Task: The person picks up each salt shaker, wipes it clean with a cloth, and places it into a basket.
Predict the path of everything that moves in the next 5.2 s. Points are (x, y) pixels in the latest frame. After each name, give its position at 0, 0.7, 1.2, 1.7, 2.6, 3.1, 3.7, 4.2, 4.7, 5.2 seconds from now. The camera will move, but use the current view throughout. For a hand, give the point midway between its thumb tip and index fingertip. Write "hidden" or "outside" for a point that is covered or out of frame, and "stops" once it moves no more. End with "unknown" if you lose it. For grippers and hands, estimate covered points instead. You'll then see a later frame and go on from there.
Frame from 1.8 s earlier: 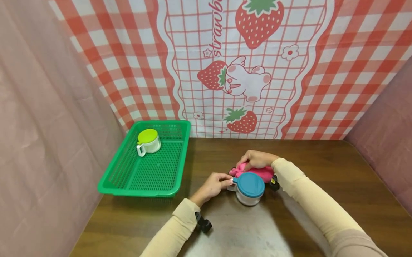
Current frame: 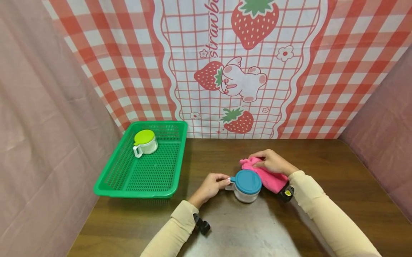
pink cloth with black trim: (269, 178) (276, 185) (281, 190) (286, 197) (289, 197) (287, 195) (282, 190) (275, 185) (276, 185) (271, 183)
right hand: (253, 162) (262, 165) (268, 170) (273, 177) (276, 176) (275, 174) (271, 173) (262, 177) (259, 181) (254, 181)

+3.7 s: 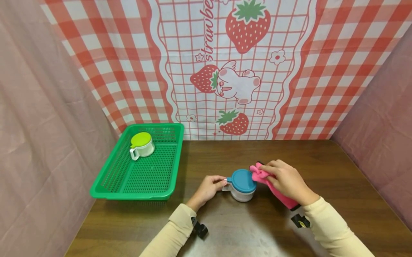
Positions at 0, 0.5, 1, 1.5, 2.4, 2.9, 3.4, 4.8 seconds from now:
pink cloth with black trim: (277, 188) (270, 183) (271, 183) (266, 182) (264, 176) (264, 175) (268, 178) (269, 189)
right hand: (266, 172) (258, 176) (254, 181) (250, 180) (241, 175) (244, 168) (251, 167) (251, 178)

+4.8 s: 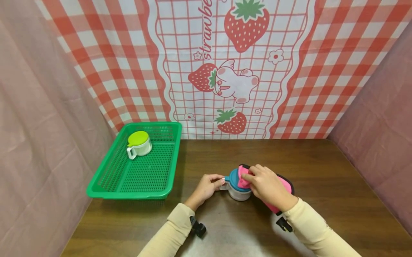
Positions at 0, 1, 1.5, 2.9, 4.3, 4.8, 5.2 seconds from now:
pink cloth with black trim: (267, 188) (257, 186) (257, 181) (270, 192) (257, 190) (254, 185) (257, 182)
right hand: (249, 178) (239, 174) (240, 168) (257, 173) (239, 176) (239, 169) (245, 165)

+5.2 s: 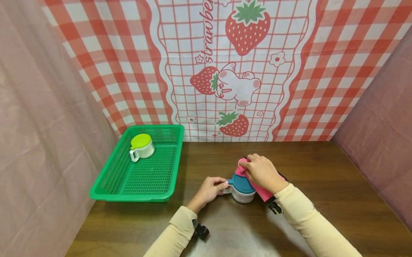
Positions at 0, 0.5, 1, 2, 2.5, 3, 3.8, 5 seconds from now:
pink cloth with black trim: (259, 185) (266, 189) (270, 194) (264, 199) (258, 196) (256, 189) (267, 191) (276, 202)
right hand: (247, 168) (255, 169) (258, 174) (248, 183) (241, 178) (243, 171) (255, 170) (260, 182)

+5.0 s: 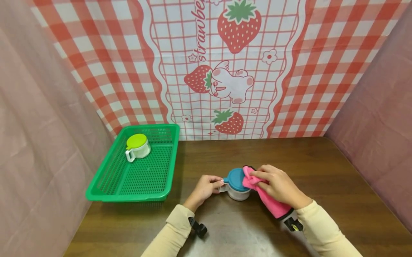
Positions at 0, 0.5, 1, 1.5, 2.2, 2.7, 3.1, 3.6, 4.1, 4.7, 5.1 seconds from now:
clear salt shaker with blue lid: (238, 184) (238, 184) (238, 184) (238, 183) (239, 184) (239, 184) (239, 184) (239, 184) (237, 180) (234, 173) (231, 169)
pink cloth with black trim: (270, 197) (271, 196) (273, 195) (279, 193) (286, 193) (288, 196) (288, 199) stops
left hand: (227, 181) (227, 181) (229, 183) (229, 181) (229, 182) (231, 183) (231, 182) (230, 182) (228, 179) (224, 172) (221, 168)
right hand: (255, 178) (257, 177) (260, 175) (264, 173) (274, 171) (277, 175) (276, 179) (275, 184) stops

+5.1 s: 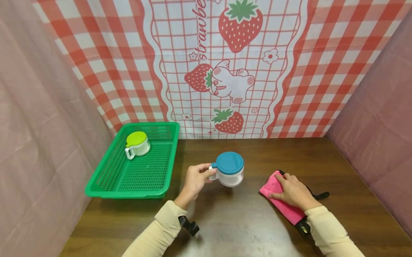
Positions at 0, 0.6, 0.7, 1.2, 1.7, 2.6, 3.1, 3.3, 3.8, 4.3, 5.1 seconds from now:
clear salt shaker with blue lid: (230, 168) (221, 162) (219, 160) (210, 153) (200, 143) (180, 133) (171, 130) (169, 128) (163, 127) (160, 130) (164, 138)
left hand: (219, 167) (210, 160) (208, 159) (200, 153) (189, 143) (171, 133) (164, 130) (161, 128) (156, 128) (155, 131) (160, 138)

